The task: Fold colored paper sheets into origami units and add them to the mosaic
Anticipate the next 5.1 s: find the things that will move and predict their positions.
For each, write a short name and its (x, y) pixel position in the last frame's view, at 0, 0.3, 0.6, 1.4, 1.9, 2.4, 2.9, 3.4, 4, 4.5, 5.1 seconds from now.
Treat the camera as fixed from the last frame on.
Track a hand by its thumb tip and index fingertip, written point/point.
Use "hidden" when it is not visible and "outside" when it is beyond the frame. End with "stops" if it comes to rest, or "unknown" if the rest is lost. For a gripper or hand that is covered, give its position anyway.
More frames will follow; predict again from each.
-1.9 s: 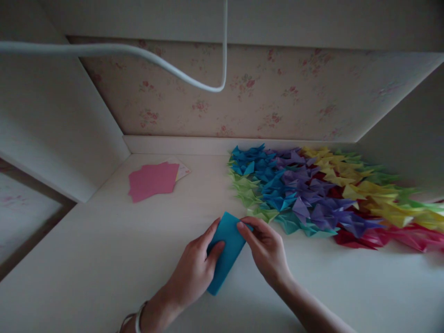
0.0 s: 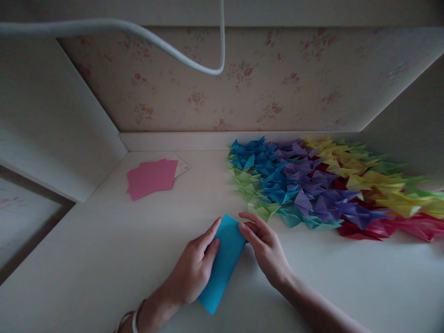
blue origami paper sheet: (223, 262) (222, 259) (223, 258) (223, 255) (225, 252) (231, 245) (230, 244) (229, 242) (228, 240) (227, 239) (225, 235)
left hand: (220, 239)/(223, 218) (217, 237)/(219, 216) (217, 236)/(219, 217) (214, 239)/(218, 216) (216, 239)/(218, 214) (220, 241)/(224, 219) (216, 239)/(221, 218) (215, 237)/(219, 218) (214, 235)/(217, 216) (211, 235)/(214, 217) (208, 233)/(211, 215)
right hand: (240, 224)/(238, 216) (242, 222)/(240, 218) (242, 222)/(242, 219) (239, 222)/(239, 242) (242, 221)/(240, 239) (251, 215)/(246, 230) (244, 218)/(241, 236) (237, 224)/(238, 241) (231, 235)/(231, 256) (226, 247)/(228, 264) (217, 269)/(221, 275)

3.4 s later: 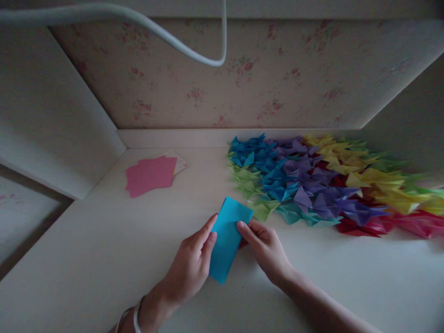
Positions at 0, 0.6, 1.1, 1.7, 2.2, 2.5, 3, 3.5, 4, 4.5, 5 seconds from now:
blue origami paper sheet: (228, 239) (227, 236) (226, 236) (225, 231) (227, 221) (227, 226) (233, 238) (223, 224) (222, 222) (232, 238) (223, 225)
left hand: (214, 234)/(218, 215) (213, 232)/(216, 213) (210, 232)/(213, 214) (207, 230)/(210, 212) (222, 240)/(215, 212) (226, 243)/(225, 225) (229, 257)/(228, 230) (224, 239)/(222, 231) (228, 250)/(222, 234) (232, 268)/(230, 235) (228, 252)/(224, 229)
right hand: (236, 221)/(237, 238) (231, 231)/(230, 252) (225, 244)/(227, 260) (216, 265)/(220, 271) (219, 259)/(218, 268) (225, 244)/(217, 267) (257, 206)/(256, 224) (226, 247)/(224, 262) (226, 250)/(230, 277) (252, 210)/(258, 237) (245, 229)/(239, 214)

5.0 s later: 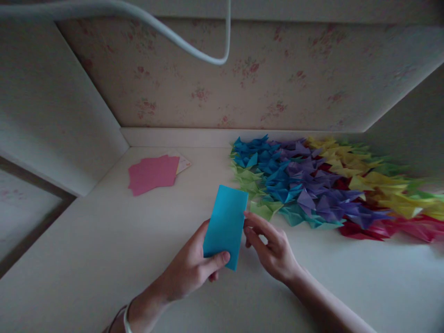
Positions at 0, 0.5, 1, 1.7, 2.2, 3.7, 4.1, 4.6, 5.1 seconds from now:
blue origami paper sheet: (226, 226) (231, 231) (231, 254) (232, 256) (231, 259) (226, 255) (223, 241) (233, 244) (232, 245)
left hand: (232, 252)/(227, 229) (203, 224)/(214, 212) (222, 234)/(221, 251) (222, 237)/(226, 229) (223, 238)/(225, 237) (220, 236)/(219, 230) (213, 230)/(212, 230) (220, 238)/(217, 239) (220, 238)/(224, 235)
right hand: (249, 230)/(243, 214) (243, 241)/(239, 245) (242, 238)/(250, 252) (239, 238)/(243, 243) (239, 238)/(236, 237) (236, 242)/(231, 235) (236, 239)/(237, 229) (241, 231)/(240, 240) (240, 233)/(237, 239)

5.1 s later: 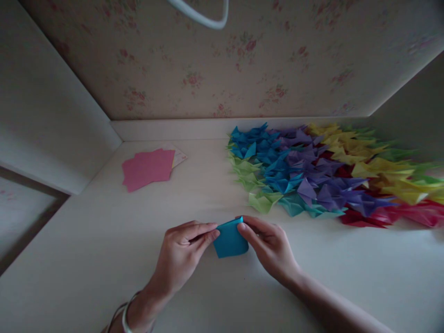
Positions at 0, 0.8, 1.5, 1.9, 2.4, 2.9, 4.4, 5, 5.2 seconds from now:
blue origami paper sheet: (230, 239) (232, 248) (234, 247) (227, 245) (223, 256) (223, 269) (220, 250) (232, 269) (224, 258)
left hand: (218, 232)/(221, 228) (221, 235)/(224, 236) (218, 229)/(224, 225) (211, 225)/(217, 224) (216, 231)/(218, 239) (223, 238)/(226, 240) (211, 223)/(212, 229) (226, 242)/(230, 244) (217, 231)/(219, 235)
right hand: (238, 226)/(235, 232) (240, 223)/(245, 242) (243, 219)/(243, 235) (236, 224)/(246, 244) (228, 236)/(246, 254) (227, 249)/(247, 265) (234, 230)/(235, 247) (233, 240)/(229, 249) (237, 235)/(233, 245)

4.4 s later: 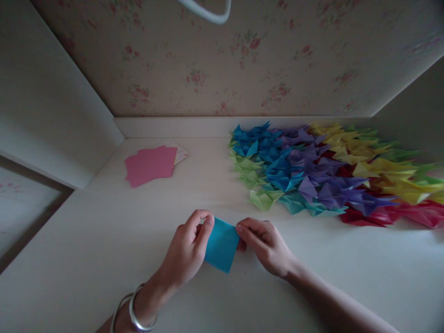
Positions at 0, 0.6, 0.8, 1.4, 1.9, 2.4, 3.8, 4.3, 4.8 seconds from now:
blue origami paper sheet: (221, 244) (233, 263) (225, 252) (219, 235) (225, 235) (230, 238) (215, 212) (221, 207) (221, 208)
left hand: (213, 219)/(214, 224) (227, 237)/(232, 239) (218, 226)/(220, 230) (207, 213)/(207, 213) (205, 213)/(212, 213) (212, 218)/(216, 213) (207, 211)/(205, 215) (213, 222)/(215, 223) (218, 227)/(223, 227)
right hand: (235, 225)/(236, 242) (234, 235)/(230, 243) (238, 231)/(234, 240) (236, 222)/(231, 231) (234, 223)/(243, 240) (237, 224)/(241, 236) (244, 247)/(229, 230) (239, 236)/(236, 239) (243, 221)/(242, 233)

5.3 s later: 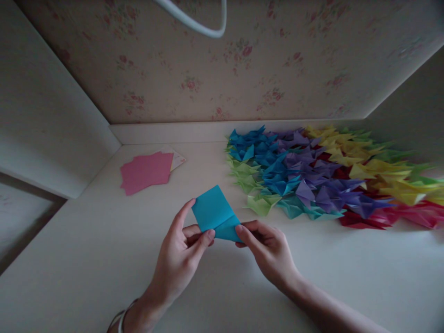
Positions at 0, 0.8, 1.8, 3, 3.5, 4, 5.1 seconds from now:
blue origami paper sheet: (217, 216) (216, 219) (216, 223) (208, 217) (201, 211) (214, 253) (218, 214)
left hand: (212, 228)/(191, 200) (219, 234)/(216, 241) (219, 233)/(218, 250) (211, 225)/(212, 239) (205, 220)/(206, 236) (213, 239)/(216, 223) (209, 232)/(212, 222)
right hand: (237, 227)/(236, 236) (235, 227)/(233, 222) (234, 229)/(231, 222) (228, 234)/(229, 223) (238, 225)/(238, 221) (234, 228)/(227, 227) (244, 231)/(239, 234)

